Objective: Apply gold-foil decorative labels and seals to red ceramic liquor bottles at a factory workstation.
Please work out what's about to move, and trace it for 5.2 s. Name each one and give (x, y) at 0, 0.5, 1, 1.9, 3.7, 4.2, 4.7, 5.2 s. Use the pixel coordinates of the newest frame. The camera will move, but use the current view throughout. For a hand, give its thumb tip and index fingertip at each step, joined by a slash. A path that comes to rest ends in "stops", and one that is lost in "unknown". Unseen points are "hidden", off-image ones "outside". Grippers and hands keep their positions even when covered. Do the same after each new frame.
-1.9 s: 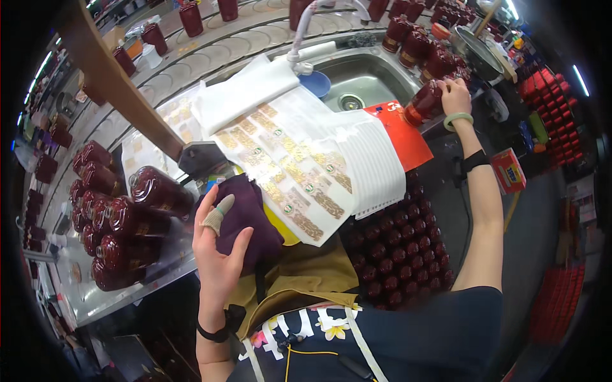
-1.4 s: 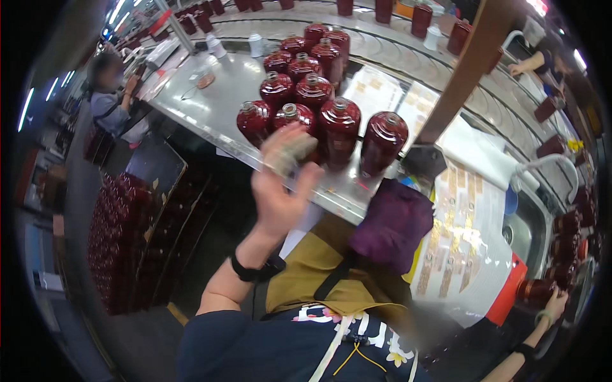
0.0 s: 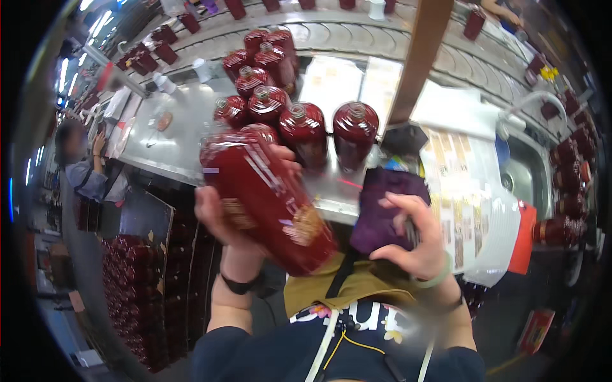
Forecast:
red ceramic liquor bottle: (268, 199) (407, 184) (402, 182) (381, 177) (389, 179) (404, 183) stops
translucent white cover sheet: (495, 241) (495, 241) (492, 242) (531, 298) hidden hidden hidden hidden
left hand: (189, 189)/(259, 137) (381, 158)/(393, 166) (378, 198)/(373, 169) (356, 189)/(356, 169) (351, 204)/(359, 184) (387, 232)/(375, 188) (394, 248)/(376, 185) (389, 221)/(374, 184)
right hand: (372, 255)/(389, 198) (384, 231)/(431, 168) (492, 205)/(495, 200) (559, 297)/(561, 292) (511, 215)/(518, 198) (524, 193)/(523, 192) (414, 236)/(419, 225) (409, 231)/(415, 232)

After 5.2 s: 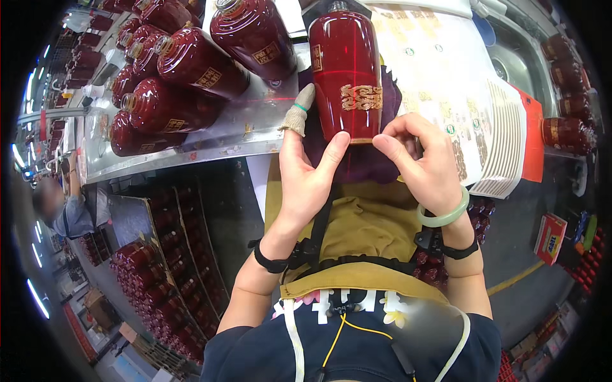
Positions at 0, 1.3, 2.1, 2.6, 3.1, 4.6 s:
left hand: (344, 134)/(310, 91) (342, 139)/(309, 95) (345, 146)/(342, 136) (335, 141)/(334, 134) (342, 144)/(351, 136) (345, 142)/(355, 135)
right hand: (377, 143)/(388, 142) (376, 140)/(384, 140) (390, 141)/(395, 140) stops

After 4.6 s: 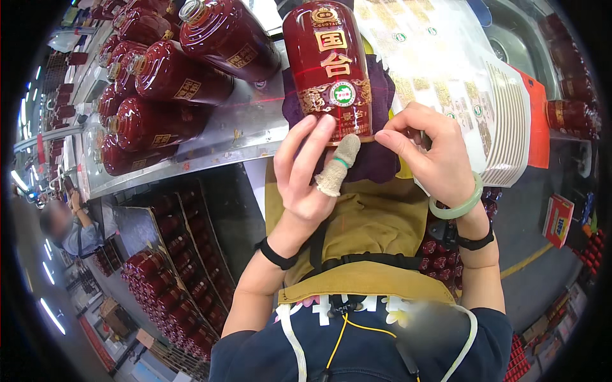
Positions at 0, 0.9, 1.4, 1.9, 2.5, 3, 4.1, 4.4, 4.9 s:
thin gold foil strip: (362, 138) (359, 140) (353, 142) (360, 140) (355, 141) (355, 141) (350, 142) (355, 141) (348, 141)
dark flat scraper: (426, 140) (426, 138) (425, 141) (427, 138) (423, 137) (419, 139) (415, 139) (414, 137) (403, 130)
left hand: (336, 141)/(344, 135) (323, 147)/(335, 134) (320, 142)/(317, 133) (329, 145)/(334, 137) (320, 143)/(319, 135) (333, 138)/(327, 129) (319, 146)/(320, 135) (334, 142)/(335, 132) (319, 146)/(316, 129)
right hand: (381, 138)/(389, 135) (383, 136)/(393, 135) (379, 141)/(389, 136) (382, 136)/(391, 134) (381, 135)/(390, 135) (375, 137)/(384, 135) (369, 136)/(381, 134) (373, 136)/(384, 130) (361, 131)/(366, 127)

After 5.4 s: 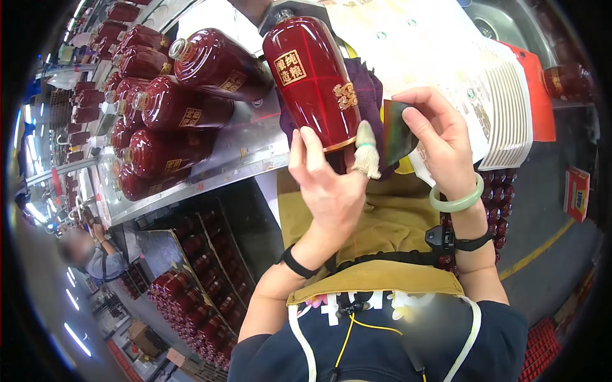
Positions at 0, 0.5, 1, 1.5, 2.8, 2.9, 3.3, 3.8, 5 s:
red ceramic liquor bottle: (312, 82) (310, 80) (309, 83) (308, 83) (375, 150) (419, 164) (558, 110) (551, 66) hidden
thin gold foil strip: (339, 145) (333, 144) (328, 145) (326, 147) hidden hidden hidden hidden hidden
dark flat scraper: (397, 132) (363, 157) (367, 156) (362, 157) (464, 77) (498, 99) hidden hidden hidden
left hand: (348, 145)/(328, 122) (322, 143)/(310, 113) (317, 142)/(294, 113) (319, 147)/(290, 118) (384, 158)/(371, 113) (422, 195)/(409, 124) (447, 167)/(435, 68) (329, 137)/(321, 95) (117, 93)/(109, 99)
right hand: (404, 113)/(395, 100) (366, 131)/(362, 125) (374, 126)/(369, 121) (370, 125)/(365, 121) (419, 70)/(424, 52) (454, 99)/(461, 84) (586, 103)/(584, 103) (566, 52)/(568, 58) (512, 57)/(518, 58)

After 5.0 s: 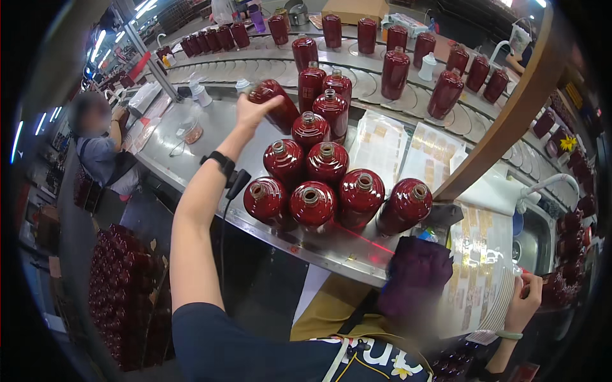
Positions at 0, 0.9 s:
red ceramic liquor bottle: (274, 105) (428, 274)
left hand: (280, 98)/(262, 88) (420, 245)/(427, 251)
right hand: (521, 280)/(523, 282) (404, 311)/(457, 263)

